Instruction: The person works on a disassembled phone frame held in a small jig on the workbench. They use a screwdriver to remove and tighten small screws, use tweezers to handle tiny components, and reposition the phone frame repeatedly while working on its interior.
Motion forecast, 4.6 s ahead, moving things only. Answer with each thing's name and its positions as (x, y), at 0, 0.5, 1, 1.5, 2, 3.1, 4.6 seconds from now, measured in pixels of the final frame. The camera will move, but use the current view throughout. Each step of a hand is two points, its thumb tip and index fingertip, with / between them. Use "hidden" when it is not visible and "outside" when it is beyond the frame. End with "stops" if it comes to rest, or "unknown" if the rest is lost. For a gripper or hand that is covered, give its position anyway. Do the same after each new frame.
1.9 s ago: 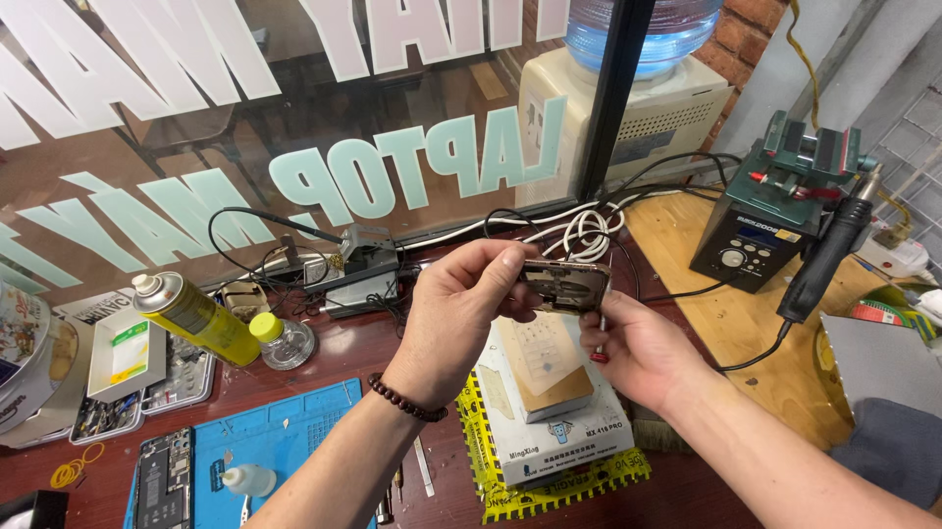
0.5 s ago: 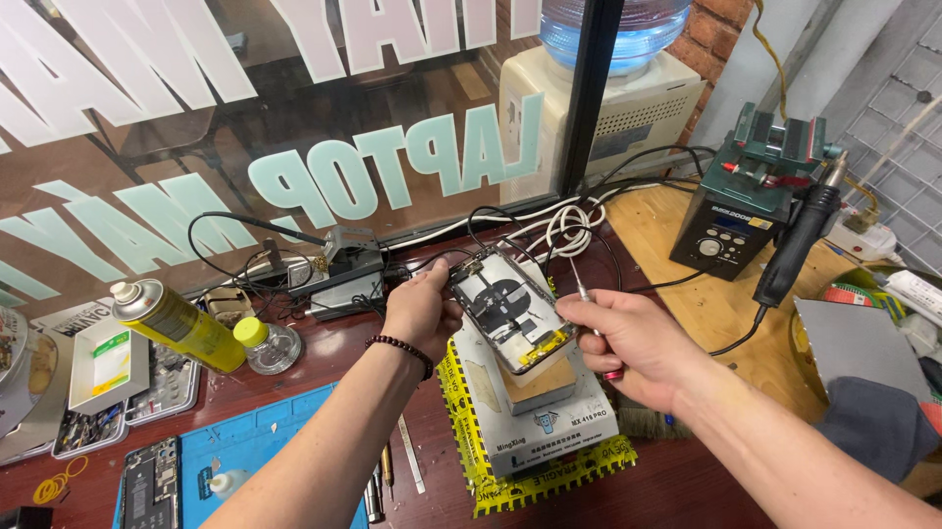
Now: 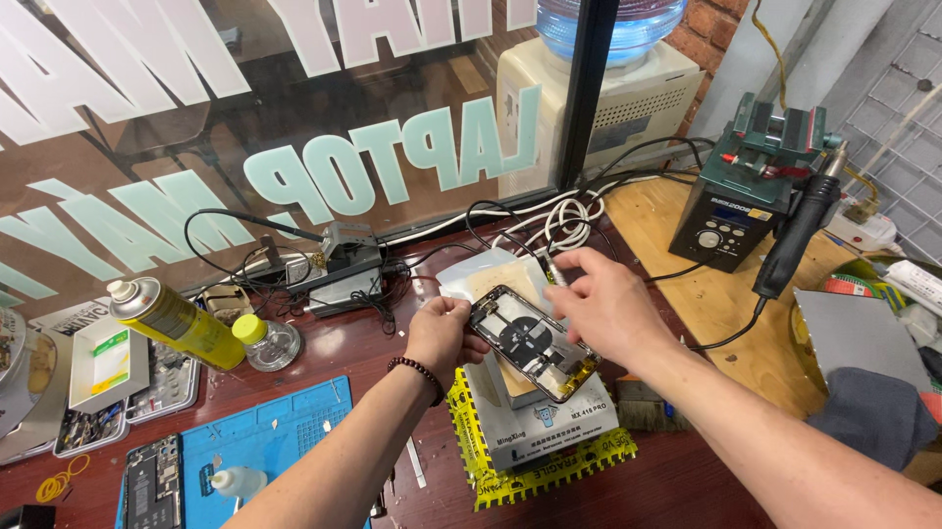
disassembled phone frame: (533, 342) (513, 323) (526, 345) (522, 345) (516, 333) (524, 328) (530, 343)
red-capped precision screwdriver: (558, 276) (531, 256) hidden hidden hidden hidden hidden
right hand: (554, 296)/(561, 273) (537, 272)/(533, 260) (508, 308)/(509, 305) (509, 319)/(507, 316) (505, 314)/(504, 314) (508, 320)/(503, 315) (513, 325)/(513, 318)

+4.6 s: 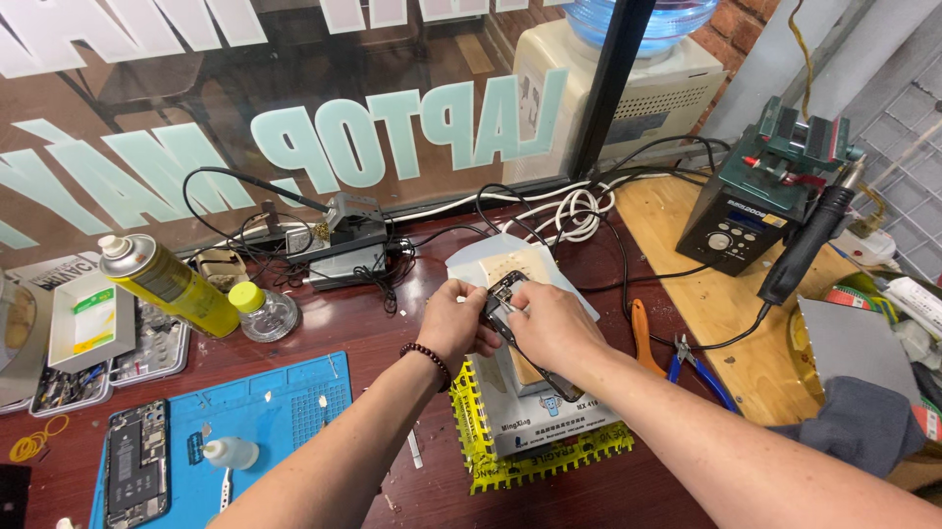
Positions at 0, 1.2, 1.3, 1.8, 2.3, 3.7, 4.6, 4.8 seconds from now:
disassembled phone frame: (530, 332) (522, 312) (531, 327) (535, 334) (536, 334) (530, 336) (540, 331) (546, 318)
red-capped precision screwdriver: hidden (522, 318) (549, 306) (577, 281) (575, 281) (513, 301) (604, 323) (608, 288)
small translucent dropper bottle: (233, 453) (469, 321) (510, 305) (535, 297) (535, 299) (450, 309) (257, 437) (257, 437)
left hand: (482, 286)/(481, 297) (482, 304)/(485, 318) (501, 303)/(496, 310) (477, 310)/(466, 300) (481, 310)/(474, 298) (444, 299)/(443, 296) (266, 465)/(223, 467) (282, 460)/(259, 456)
right hand: (515, 313)/(515, 306) (492, 340)/(495, 309) (516, 317)/(525, 296) (545, 299)/(556, 292) (544, 302)/(555, 295) (477, 311)/(480, 313) (580, 338)/(584, 338) (588, 308)/(586, 311)

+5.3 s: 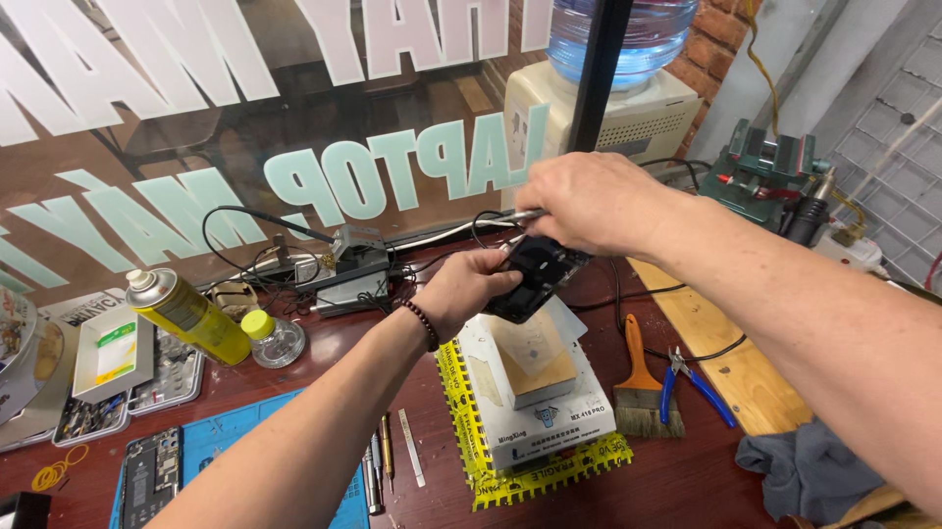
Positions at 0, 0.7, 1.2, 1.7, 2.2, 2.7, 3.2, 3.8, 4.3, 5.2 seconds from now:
disassembled phone frame: (536, 276) (476, 267) (465, 259) (464, 254) (465, 256) (467, 257) (471, 261) (497, 310) stops
red-capped precision screwdriver: (523, 216) (610, 220) (552, 240) (541, 246) (511, 256) (502, 255) (517, 242) (478, 306) (362, 453) (346, 442)
dark-capped metal screwdriver: (381, 446) (381, 446) (381, 446) (381, 446) (381, 446) (381, 446) (381, 446) (381, 446) (381, 446) (391, 389)
left hand: (523, 277)/(532, 264) (475, 303)/(482, 291) (488, 316)/(490, 308) (482, 311)/(484, 307) (482, 306)/(482, 301) (484, 305)/(483, 296) (486, 308)/(487, 302) (475, 349)/(479, 333) (376, 476)/(368, 477) (380, 380)/(379, 397)
right hand: (539, 235)/(540, 217) (600, 231)/(593, 237) (555, 263)/(573, 204) (545, 267)/(561, 213) (512, 279)/(515, 226) (504, 277)/(498, 225) (517, 260)/(521, 212) (474, 313)/(469, 264) (451, 367)/(438, 346) (470, 372)/(450, 345)

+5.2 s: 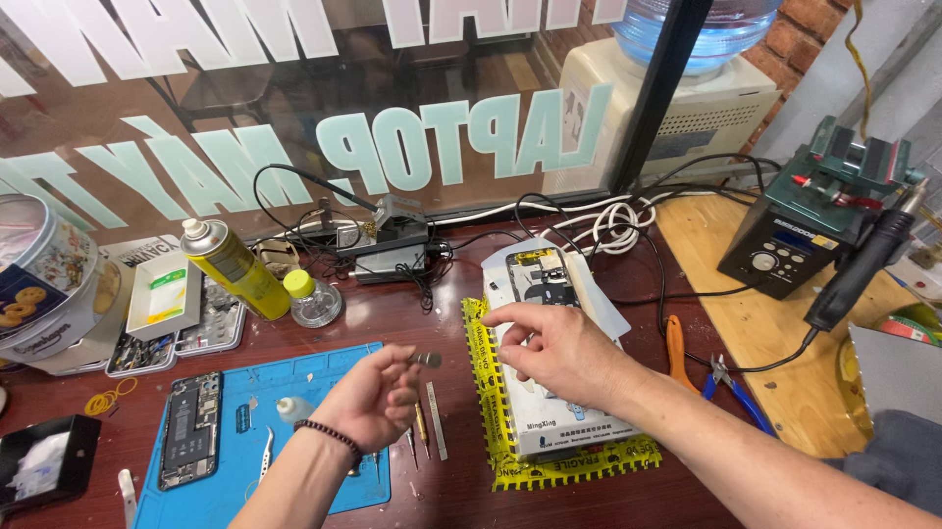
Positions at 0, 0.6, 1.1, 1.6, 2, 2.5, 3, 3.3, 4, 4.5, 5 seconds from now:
disassembled phone frame: (543, 287) (543, 287) (550, 295) (554, 264) stops
dark-capped metal screwdriver: (417, 361) (593, 250) (593, 286) (570, 274) (570, 271) (574, 275) (569, 275) (571, 277) (578, 286) (573, 286) (623, 293)
left hand: (407, 352)/(405, 368) (497, 319)/(502, 331) (526, 331)/(518, 329) (522, 310)/(519, 289) (528, 309)/(524, 288) (529, 312)/(524, 293) (530, 309)/(528, 290) (534, 310)/(528, 293) (535, 315)/(527, 291) (533, 309)/(527, 287) (525, 311)/(517, 300)
right hand: (500, 355)/(481, 326) (597, 230)/(590, 241) (589, 275)/(594, 268) (559, 283)/(563, 237) (557, 276)/(563, 232) (563, 276)/(567, 233) (554, 278)/(562, 235) (546, 277)/(578, 255) (561, 282)/(574, 276) (568, 288)/(575, 277) (616, 286)/(624, 278)

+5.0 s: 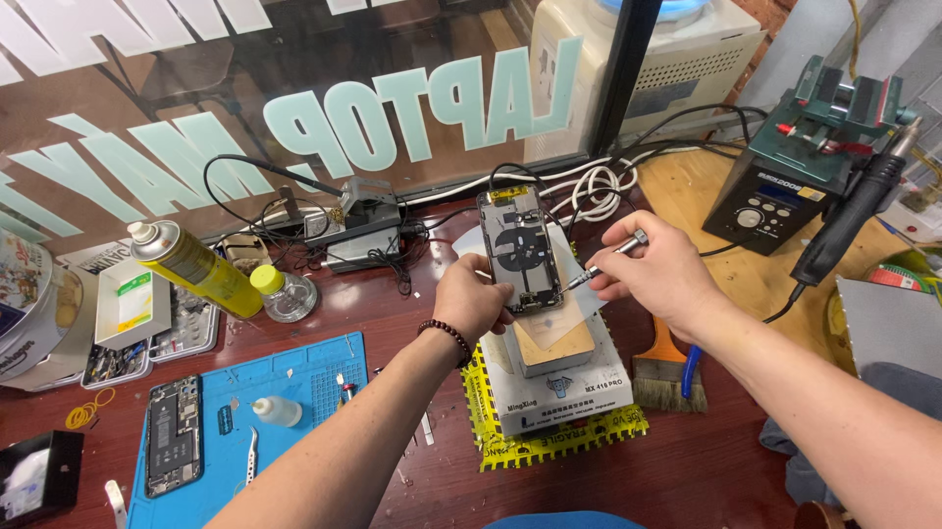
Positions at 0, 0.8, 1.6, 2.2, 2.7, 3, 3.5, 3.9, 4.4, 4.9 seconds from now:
dark-capped metal screwdriver: (606, 262) (601, 291) (594, 263) (551, 286) (551, 287) (552, 284) (542, 298) (549, 290) (549, 258) (615, 262)
left hand: (509, 287)/(501, 276) (507, 289)/(499, 280) (509, 291)/(497, 282) (513, 289)/(500, 279) (513, 291)/(494, 284) (515, 290)/(497, 286) (505, 298)/(498, 299) (500, 308)/(500, 302) (504, 309)/(498, 302) (508, 310)/(497, 285)
right hand: (599, 255)/(607, 246) (601, 283)/(612, 280) (586, 239)/(569, 227) (540, 303)/(540, 292) (542, 301)/(535, 291) (543, 303)/(538, 292) (536, 317)/(526, 305) (546, 305)/(528, 300) (553, 216)/(545, 228) (596, 222)/(596, 217)

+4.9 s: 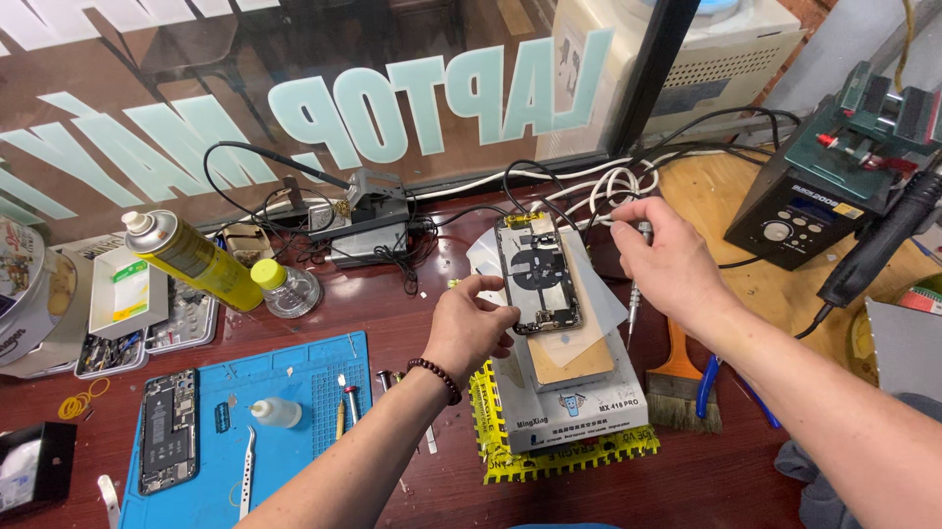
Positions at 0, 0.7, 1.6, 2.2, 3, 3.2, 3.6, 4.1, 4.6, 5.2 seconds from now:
dark-capped metal screwdriver: (637, 276) (373, 420) stops
grey metal screwdriver: (384, 382) (384, 382) (443, 336) (509, 284) (585, 267) (568, 282) (560, 285) (543, 296) (532, 292) (529, 297)
left hand: (516, 313)/(505, 286) (401, 412)/(395, 426) (404, 389)/(388, 391) (503, 304)/(499, 289) (501, 311)/(498, 286) (511, 303)/(506, 278) (518, 308)/(506, 275) (516, 307)/(508, 277) (510, 304)/(509, 275) (516, 312)/(524, 294)
right hand: (613, 226)/(613, 221) (492, 319)/(481, 302) (536, 322)/(524, 316) (504, 291)/(506, 274) (579, 247)/(585, 227) (563, 262)/(565, 239) (560, 262)/(559, 241) (542, 273)/(539, 257) (521, 272)/(510, 258) (524, 270)/(514, 260)

